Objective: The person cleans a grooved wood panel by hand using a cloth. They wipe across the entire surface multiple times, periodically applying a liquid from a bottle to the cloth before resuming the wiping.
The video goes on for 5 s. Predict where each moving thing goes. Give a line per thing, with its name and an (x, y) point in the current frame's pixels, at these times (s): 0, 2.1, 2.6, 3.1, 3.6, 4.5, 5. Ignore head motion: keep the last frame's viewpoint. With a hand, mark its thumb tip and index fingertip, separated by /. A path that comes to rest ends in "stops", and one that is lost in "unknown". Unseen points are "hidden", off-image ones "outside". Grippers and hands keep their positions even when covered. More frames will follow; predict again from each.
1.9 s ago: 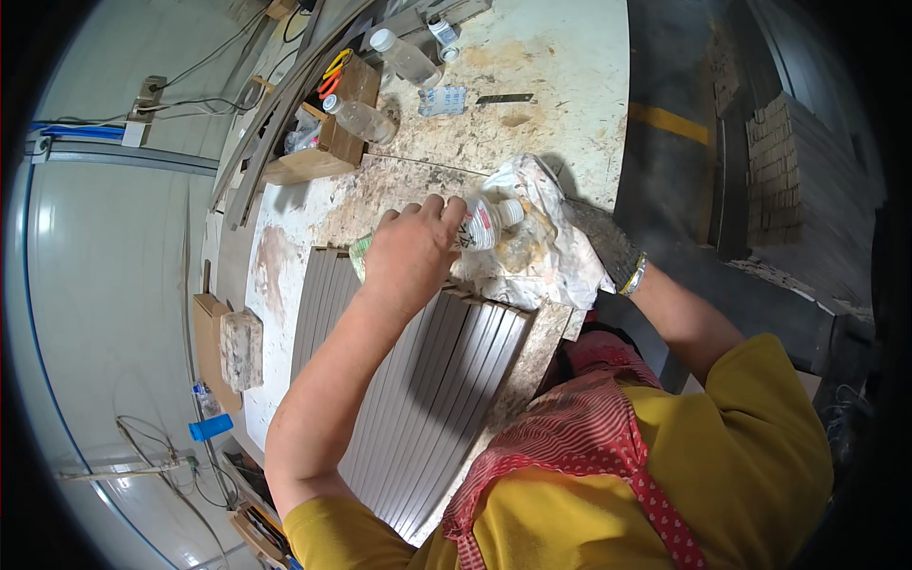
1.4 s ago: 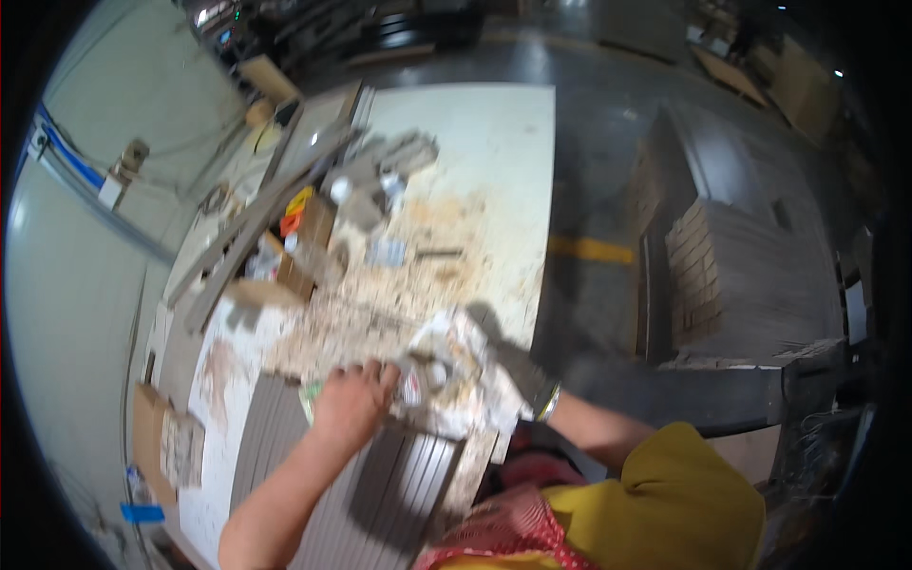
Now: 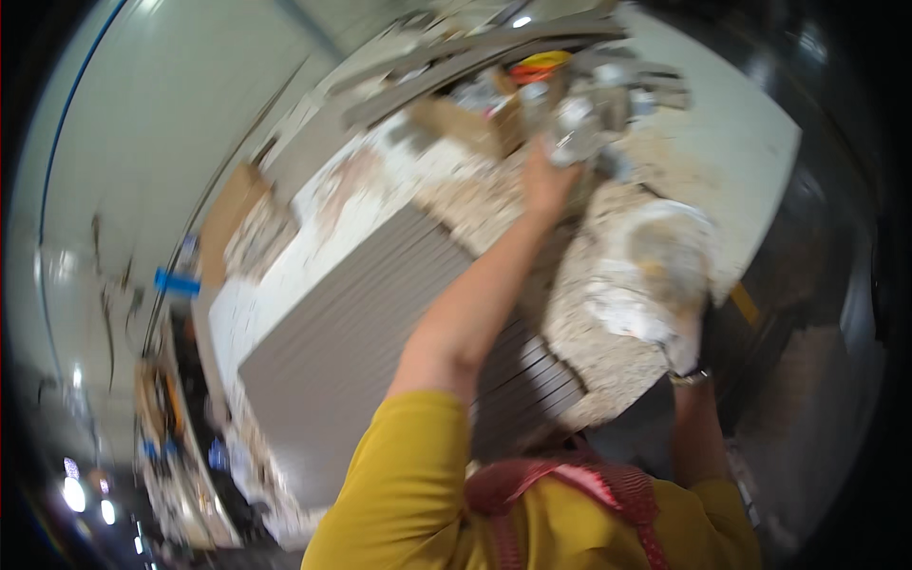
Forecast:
clear plastic bottle with green label: (570, 154) (528, 199) stops
stained white cloth: (653, 271) (503, 375) (482, 395) (383, 460) (332, 485) (329, 470) (321, 472)
left hand: (584, 167)/(555, 137) (363, 501)/(333, 464) (359, 505)/(331, 468) (362, 502)/(333, 465) (333, 500)/(292, 475) (353, 505)/(311, 477) (356, 506)/(317, 477)
right hand: (668, 309)/(686, 277) (481, 421)/(477, 402) (463, 430)/(459, 404) (395, 479)/(379, 459) (353, 508)/(328, 491) (343, 493)/(322, 471) (340, 502)/(322, 479)

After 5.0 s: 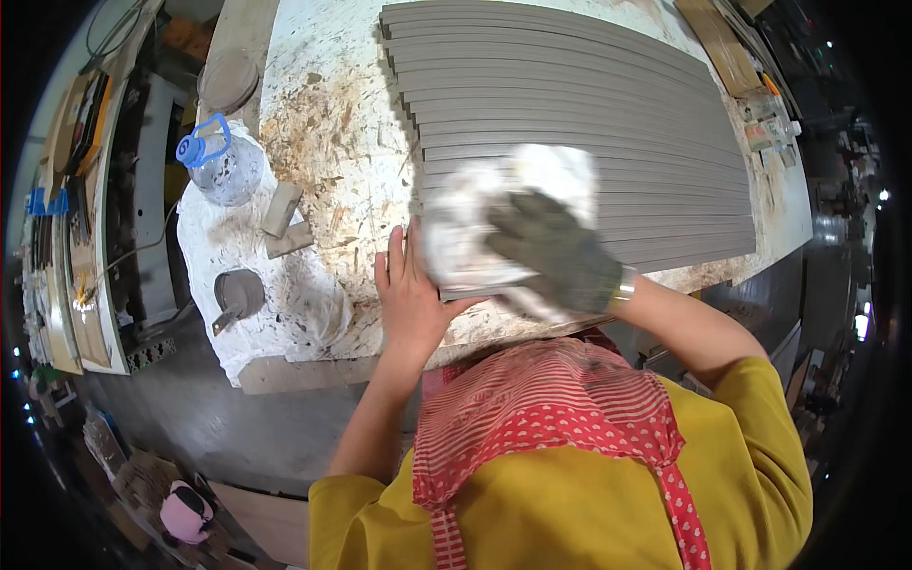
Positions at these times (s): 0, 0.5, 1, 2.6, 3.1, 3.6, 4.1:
stained white cloth: (506, 218) (575, 216) (553, 169) (651, 181) (676, 150) (567, 186) (507, 238)
left hand: (479, 302)/(422, 235) (485, 297)/(416, 225) (483, 297)/(410, 225) (444, 301)/(408, 237) (442, 299)/(420, 235) (440, 295)/(420, 240) (453, 292)/(428, 220)
right hand: (514, 283)/(498, 232) (559, 273)/(546, 227) (615, 181)/(595, 167) (608, 221)/(620, 185) (644, 171)/(648, 146) (575, 256)/(572, 217) (537, 289)/(521, 251)

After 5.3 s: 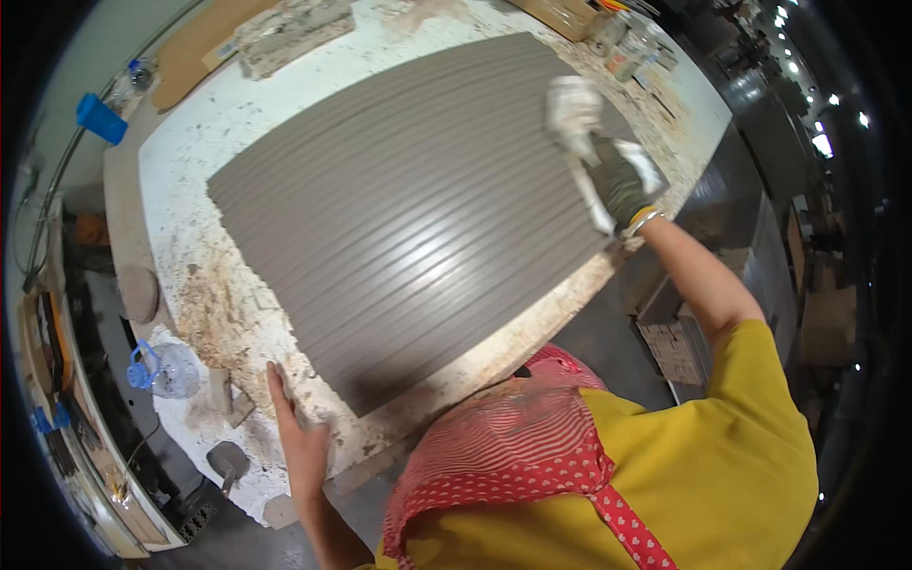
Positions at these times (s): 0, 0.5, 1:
stained white cloth: (594, 145) (461, 113) (257, 281)
left hand: (329, 407)/(271, 365) (156, 248)/(177, 233) (172, 257)/(204, 210)
right hand: (577, 167)/(584, 145) (454, 163)/(446, 151) (287, 318)/(258, 314)

